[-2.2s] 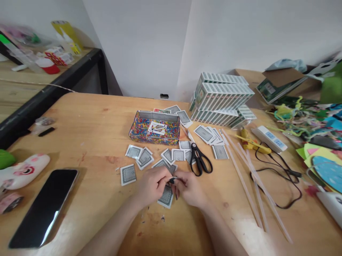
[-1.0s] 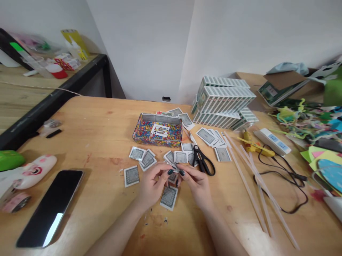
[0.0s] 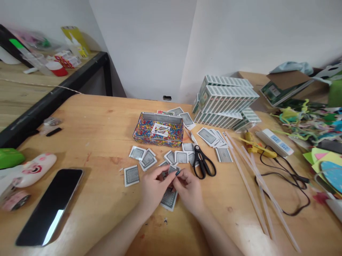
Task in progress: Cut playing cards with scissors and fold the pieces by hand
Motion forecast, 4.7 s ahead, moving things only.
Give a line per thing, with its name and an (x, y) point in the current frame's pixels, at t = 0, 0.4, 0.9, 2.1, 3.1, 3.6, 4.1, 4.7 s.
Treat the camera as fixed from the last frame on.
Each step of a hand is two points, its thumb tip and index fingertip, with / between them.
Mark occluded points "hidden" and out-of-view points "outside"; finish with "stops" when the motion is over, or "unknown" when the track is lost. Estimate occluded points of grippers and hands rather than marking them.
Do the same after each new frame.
left hand: (173, 173)/(171, 167) (172, 173)/(172, 167) (172, 172)/(171, 168) (167, 167)/(169, 170) (169, 168)/(170, 171) (169, 168)/(169, 170) (169, 167)/(167, 168) (172, 171)/(172, 166)
right hand: (172, 176)/(175, 181) (172, 177)/(175, 184) (172, 176)/(175, 183) (173, 176)/(170, 176) (173, 174)/(171, 182) (173, 180)/(172, 185) (173, 173)/(170, 176) (172, 175)/(174, 181)

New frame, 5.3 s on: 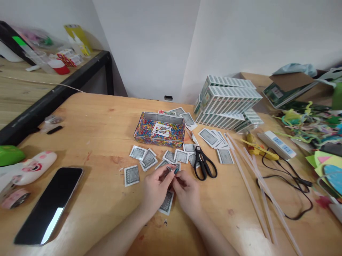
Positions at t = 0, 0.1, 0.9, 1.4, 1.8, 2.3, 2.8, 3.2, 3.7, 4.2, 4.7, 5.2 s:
cut playing card piece with black spades: (174, 169) (174, 169) (175, 169) (178, 172) (177, 175) (179, 180) (178, 184) (178, 182) (181, 175) (180, 178) (183, 173) (183, 170)
left hand: (173, 172)/(174, 168) (173, 172)/(175, 168) (177, 171)/(180, 166) (178, 174)/(181, 169) (175, 173)/(179, 170) (176, 172)/(181, 168) (178, 177)/(182, 180) (179, 178)/(182, 184) (177, 175)/(176, 177) (173, 175)/(174, 183) (173, 176)/(174, 185) (173, 171)/(174, 182)
right hand: (172, 178)/(173, 183) (172, 178)/(171, 181) (179, 178)/(175, 175) (182, 177)/(179, 180) (177, 176)/(178, 177) (180, 176)/(179, 176) (178, 180)/(179, 180) (178, 182)/(177, 189) (181, 178)/(181, 186) (178, 179)/(178, 187) (182, 173)/(185, 179) (183, 169)/(182, 177)

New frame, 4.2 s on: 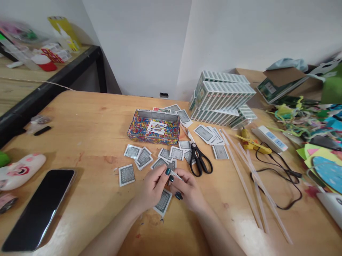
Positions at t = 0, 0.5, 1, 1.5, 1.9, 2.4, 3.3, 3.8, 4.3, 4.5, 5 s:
cut playing card piece with black spades: (175, 176) (178, 171) (178, 168) (172, 175) (172, 177) (178, 173) (175, 173) (175, 175) (174, 181) stops
left hand: (168, 173)/(169, 181) (168, 174)/(170, 183) (168, 169)/(170, 180) (172, 174)/(171, 181) (173, 178)/(169, 181) (175, 176)/(175, 183) (171, 173)/(175, 174) (174, 174)/(176, 178) (176, 182)/(179, 186) (176, 184)/(179, 189) (177, 185)/(179, 192)
right hand: (173, 177)/(173, 185) (177, 171)/(181, 176) (178, 167)/(178, 174) (174, 170)/(176, 178) (173, 172)/(174, 179) (178, 169)/(179, 178) (176, 169)/(175, 174) (180, 170)/(178, 179) (177, 171)/(179, 180) stops

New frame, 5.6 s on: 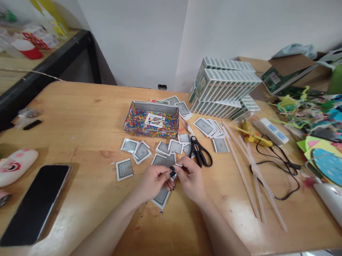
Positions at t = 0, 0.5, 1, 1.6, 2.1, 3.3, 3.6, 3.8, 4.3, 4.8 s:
cut playing card piece with black spades: (174, 172) (173, 164) (172, 166) (174, 165) (173, 164) (171, 165) (170, 162) (170, 162) (169, 168) (170, 163)
left hand: (175, 172)/(174, 184) (167, 165)/(168, 167) (167, 169)/(170, 168) (167, 172)/(173, 166) (168, 163)/(170, 164) (165, 168)/(170, 166) (165, 170)/(170, 164) (165, 168)/(169, 165) (162, 166)/(165, 168) (164, 164)/(167, 163)
right hand: (175, 166)/(177, 174) (178, 163)/(175, 168) (176, 166)/(171, 166) (182, 163)/(178, 164) (176, 162)/(176, 164) (178, 166)/(171, 166) (176, 165)/(173, 165) (172, 166)/(170, 167) (171, 170)/(168, 169) (172, 164)/(171, 164)

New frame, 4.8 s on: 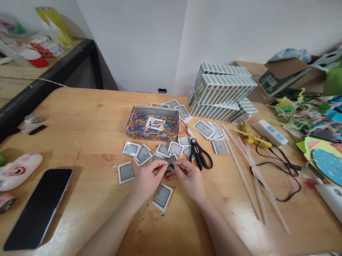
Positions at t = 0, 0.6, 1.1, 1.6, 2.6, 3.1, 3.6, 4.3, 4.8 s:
cut playing card piece with black spades: (171, 166) (170, 168) (168, 165) (167, 165) (161, 155) (159, 151) (156, 151) (138, 144) (147, 149)
black-handled scissors: (196, 147) (196, 147) (196, 147) (196, 147) (195, 148) (196, 149) (199, 146) (166, 173) (167, 175)
left hand: (165, 167)/(168, 165) (163, 164)/(168, 164) (161, 163)/(164, 164) (167, 167)/(167, 160) (162, 160)/(161, 160) (158, 157)/(158, 154) (156, 155)/(154, 156) (141, 151)/(142, 157) (147, 155)/(153, 158)
right hand: (173, 166)/(172, 166) (178, 167)/(172, 167) (172, 173)/(169, 162) (171, 173)/(169, 167) (198, 156)/(199, 155) (198, 160)/(202, 158) (196, 158)/(198, 158) (172, 190)/(170, 190) (176, 190)/(168, 194)

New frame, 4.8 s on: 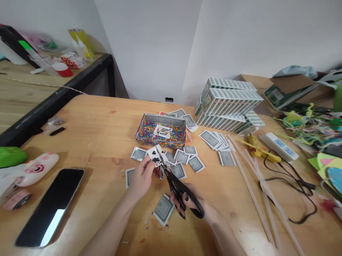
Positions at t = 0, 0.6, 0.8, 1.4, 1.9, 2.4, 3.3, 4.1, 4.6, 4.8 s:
cut playing card piece with black spades: (156, 155) (156, 155) (156, 155) (156, 155) (156, 154) (156, 154) (158, 159) (158, 158) (161, 164) (162, 164)
left hand: (156, 161)/(161, 164) (156, 161)/(159, 166) (157, 161)/(160, 164) (156, 161)/(160, 163) (155, 161)/(160, 163) (155, 160)/(159, 163) (155, 162)/(156, 171) (155, 162)/(155, 170) (154, 160)/(156, 168) (157, 161)/(160, 168)
right hand: (184, 198)/(175, 202) (183, 196)/(175, 201) (183, 195)/(175, 201) (180, 193)/(174, 200) (178, 193)/(177, 200) (176, 194)/(177, 200) (176, 195)/(174, 199) (174, 194)/(174, 198) (176, 195)/(175, 198) (177, 195)/(174, 198)

